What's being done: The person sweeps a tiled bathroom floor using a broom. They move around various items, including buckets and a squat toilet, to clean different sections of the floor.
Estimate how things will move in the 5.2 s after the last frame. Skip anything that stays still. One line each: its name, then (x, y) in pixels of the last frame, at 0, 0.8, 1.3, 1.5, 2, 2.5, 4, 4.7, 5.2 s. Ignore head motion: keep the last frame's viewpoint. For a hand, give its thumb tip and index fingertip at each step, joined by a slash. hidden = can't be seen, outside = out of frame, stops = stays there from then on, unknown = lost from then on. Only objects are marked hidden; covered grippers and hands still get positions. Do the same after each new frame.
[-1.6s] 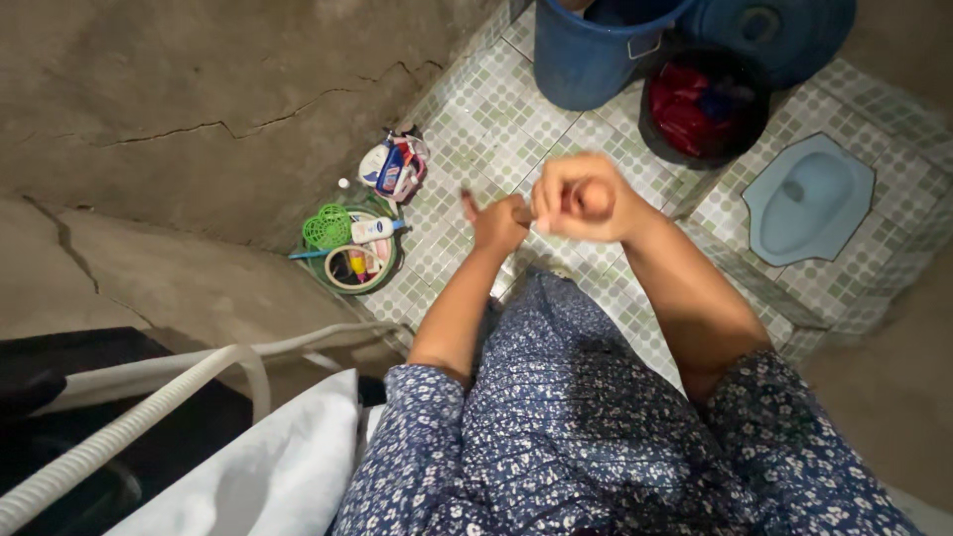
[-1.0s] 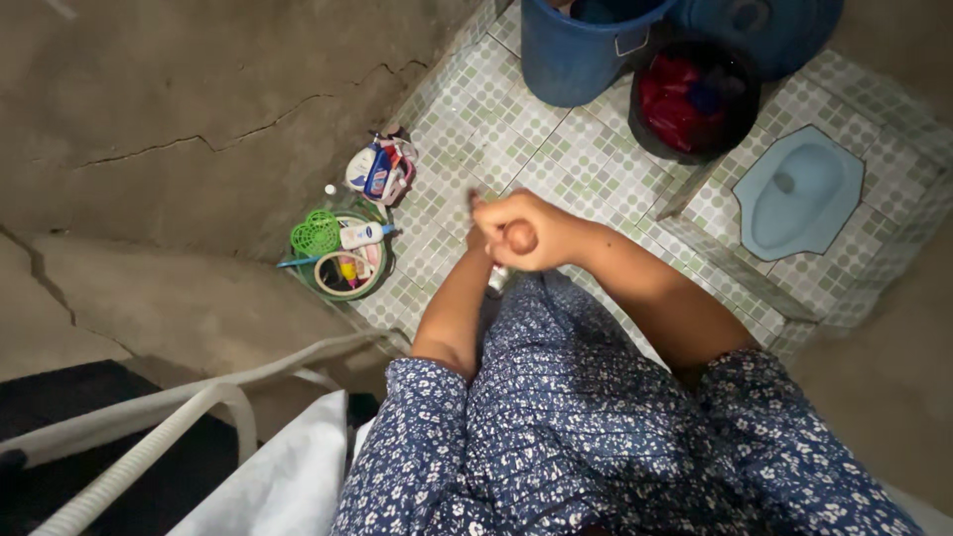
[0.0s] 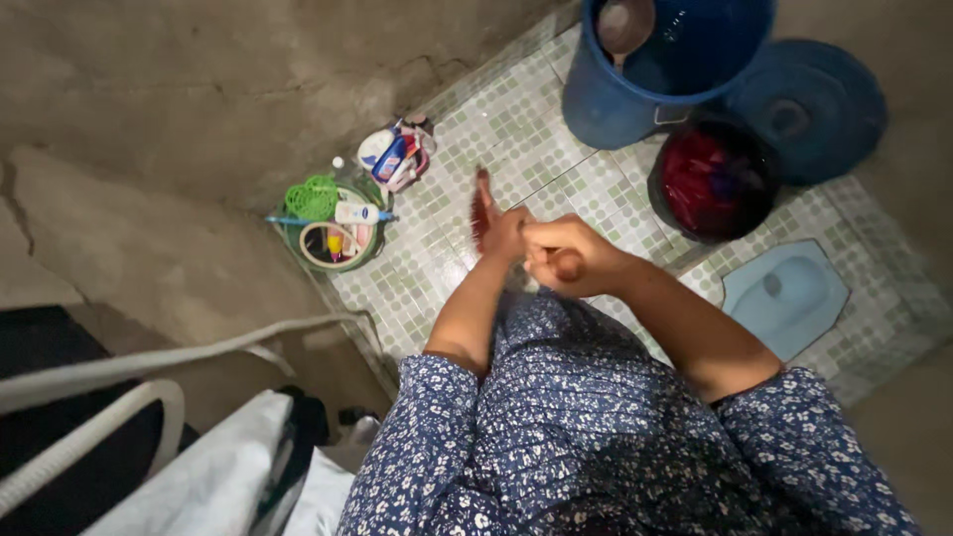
long-handled broom with red bristles: (515, 235) (507, 234) (481, 216) (457, 214) (468, 179) (456, 164) (519, 129) (550, 84) (594, 89)
left hand: (534, 229)/(528, 221) (518, 241)/(509, 227) (504, 222)/(492, 220) (479, 227)/(473, 220) (493, 200)/(498, 192) (475, 185)/(475, 183) (529, 153)/(528, 150) (560, 118)/(558, 102) (604, 113)/(599, 112)
right hand: (529, 266)/(554, 262) (528, 249)/(549, 245) (521, 223)/(545, 221) (499, 227)/(509, 225) (461, 182)/(476, 180) (456, 151)/(473, 154) (544, 114)/(549, 104) (593, 81)/(599, 82) (647, 51)/(659, 48)

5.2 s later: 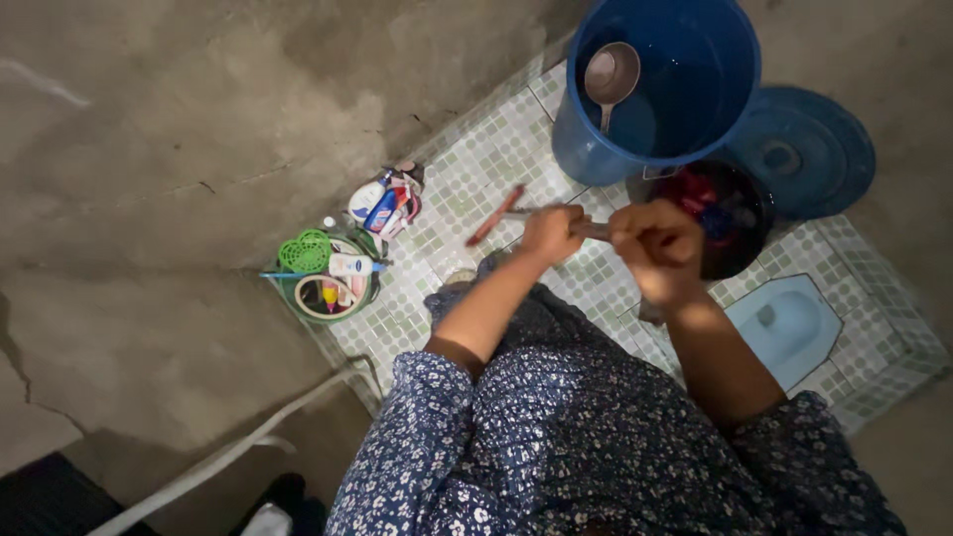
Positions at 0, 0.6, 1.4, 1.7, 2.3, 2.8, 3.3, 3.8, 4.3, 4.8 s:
long-handled broom with red bristles: (569, 226) (541, 188) (543, 157) (539, 160) (533, 141) (555, 178) (555, 261) (515, 278) (545, 338) (512, 308)
left hand: (583, 224)/(578, 221) (556, 204)/(554, 194) (556, 177)/(553, 178) (558, 184)/(557, 179) (547, 168)/(547, 162) (562, 203)/(566, 198) (557, 277)/(554, 271) (524, 288)/(520, 283) (556, 343)/(542, 330) (508, 321)/(514, 319)
right hand: (614, 235)/(625, 237) (554, 168)/(561, 172) (560, 132)/(564, 140) (563, 111)/(562, 118) (543, 127)/(543, 138) (577, 185)/(577, 193) (583, 288)/(585, 291) (528, 320)/(532, 328) (556, 402)/(567, 420) (503, 339)/(510, 351)

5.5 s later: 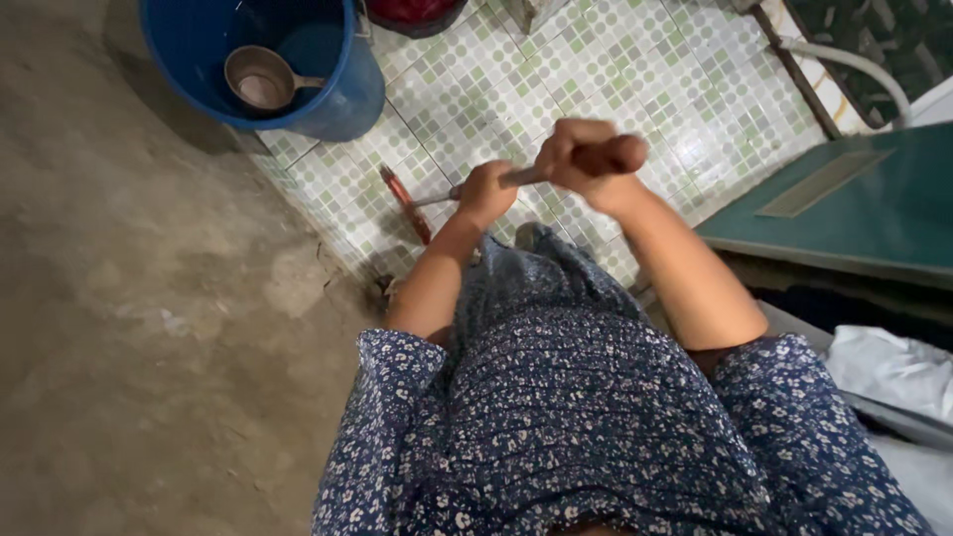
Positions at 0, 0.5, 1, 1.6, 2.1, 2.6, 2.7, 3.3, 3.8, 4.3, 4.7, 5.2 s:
long-handled broom with red bristles: (503, 180) (512, 159) (410, 192) (415, 160) (398, 161) (454, 109) (455, 98) (416, 131) (391, 115) (270, 162) (251, 170) (178, 158)
left hand: (520, 172)/(520, 172) (551, 162)/(550, 163) (440, 183)/(435, 189) (478, 136)/(473, 137) (432, 151)/(430, 156) (512, 106)/(512, 84) (516, 105)/(514, 88) (447, 130)/(444, 133) (443, 108)/(435, 103) (318, 152)/(316, 156) (325, 132)/(323, 130) (235, 133)/(237, 139)
right hand: (548, 171)/(569, 169) (496, 206)/(505, 196) (435, 196)/(445, 183) (400, 200)/(404, 183) (416, 155)/(429, 142) (449, 142)/(465, 115) (493, 124)/(499, 84) (466, 85)/(490, 72) (389, 134)/(405, 102) (263, 168)/(271, 150) (187, 194)/(184, 174) (119, 168)/(129, 143)

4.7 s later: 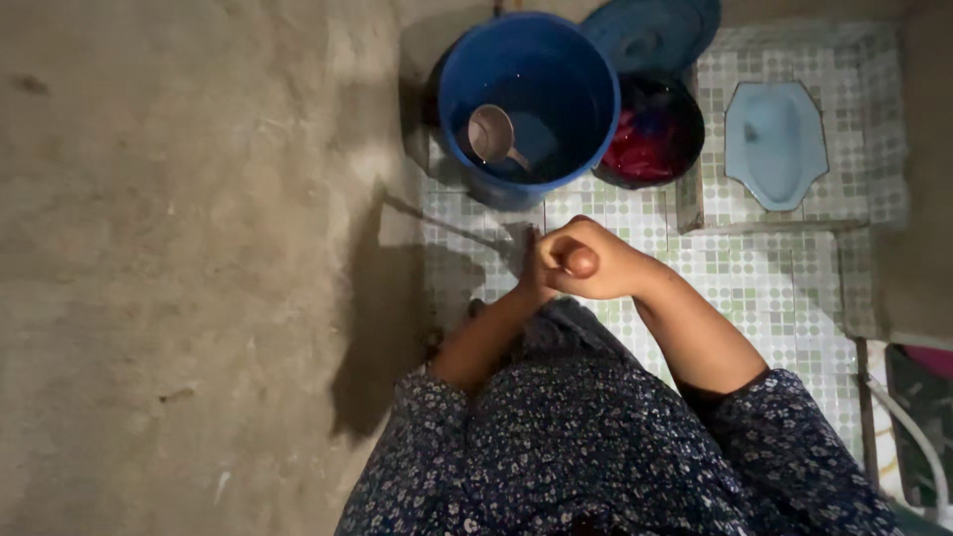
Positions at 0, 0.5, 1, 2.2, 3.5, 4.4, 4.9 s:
long-handled broom with red bristles: (548, 261) (487, 205) (500, 222) (452, 120) (426, 78) (425, 1) (405, 27)
left hand: (589, 256)/(584, 250) (505, 197)/(500, 200) (520, 211)/(518, 217) (474, 117)/(474, 112) (444, 56)/(438, 50) (436, 10)/(431, 21) outside
right hand: (552, 280)/(572, 271) (508, 220)/(535, 213) (474, 211)/(501, 203) (426, 66)/(444, 66) (404, 45)/(424, 39) outside (385, 5)/outside

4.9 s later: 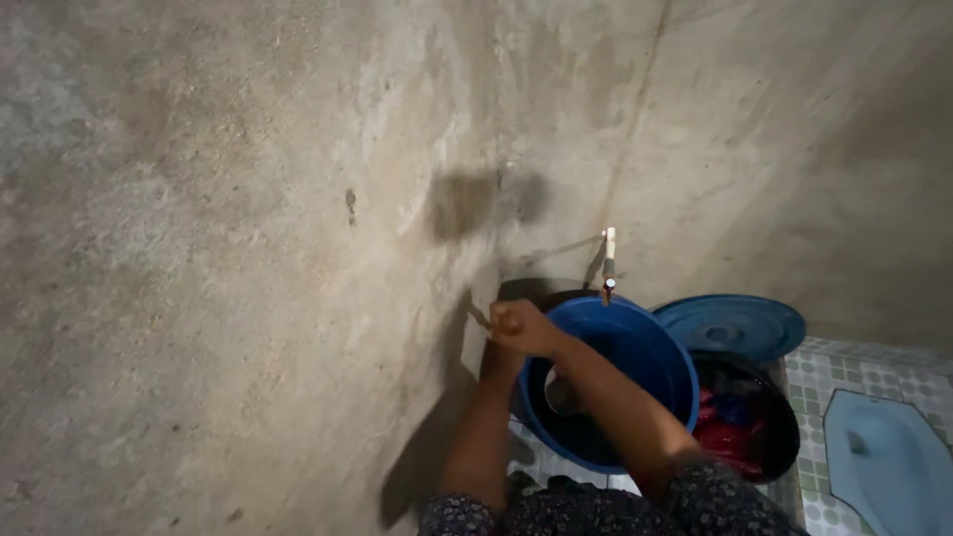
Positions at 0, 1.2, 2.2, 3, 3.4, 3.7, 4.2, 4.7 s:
long-handled broom with red bristles: (505, 342) (519, 370) (513, 409) (513, 443) (534, 495) (540, 505) outside outside
left hand: (520, 316)/(516, 306) (536, 354)/(530, 349) (539, 367)/(534, 367) (536, 400)/(531, 391) (558, 467)/(553, 469) (561, 475)/(555, 471) (549, 493)/(538, 479) (581, 530)/(583, 504)
right hand: (493, 336)/(501, 328) (510, 366)/(522, 362) (502, 411)/(513, 404) (502, 452)/(514, 443) (526, 493)/(530, 495) (541, 526)/(549, 530) outside outside

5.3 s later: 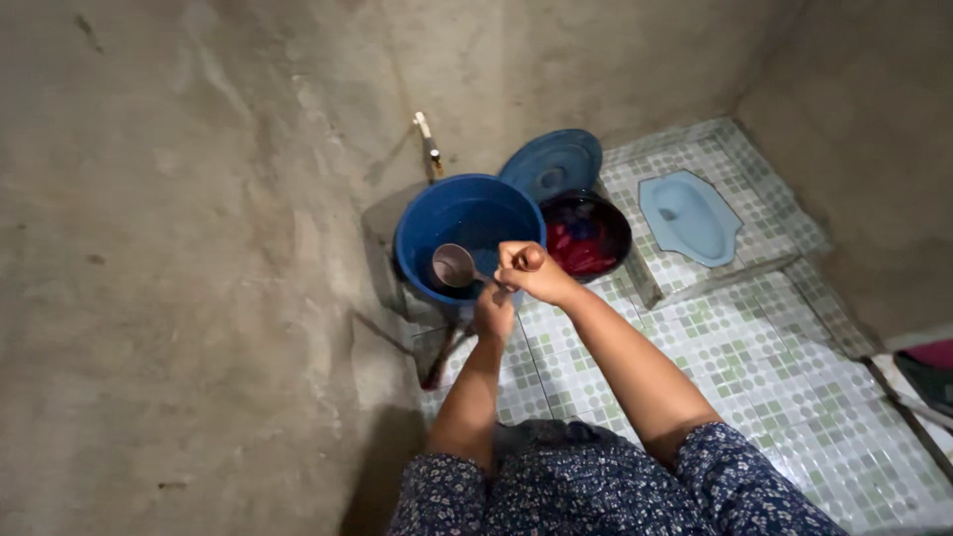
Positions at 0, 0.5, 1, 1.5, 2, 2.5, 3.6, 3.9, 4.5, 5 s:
long-handled broom with red bristles: (485, 310) (520, 332) (595, 357) (587, 368) (660, 376) (595, 348) (671, 327) (688, 316) (684, 328) (699, 301)
left hand: (507, 287)/(505, 285) (536, 312)/(532, 319) (608, 339)/(597, 343) (596, 346)/(589, 352) (661, 343)/(655, 343) (604, 333)/(595, 340) (688, 329)/(676, 334) (710, 342)/(698, 345) (702, 340)/(699, 339) (714, 324)/(705, 328)
right hand: (497, 277)/(514, 277) (538, 317)/(557, 311) (617, 355)/(634, 346) (642, 357)/(662, 353) (677, 364)/(696, 355) (656, 332)/(675, 330) (729, 298)/(748, 314) (692, 306)/(717, 313) (721, 297)/(742, 305) (713, 282)/(733, 288)

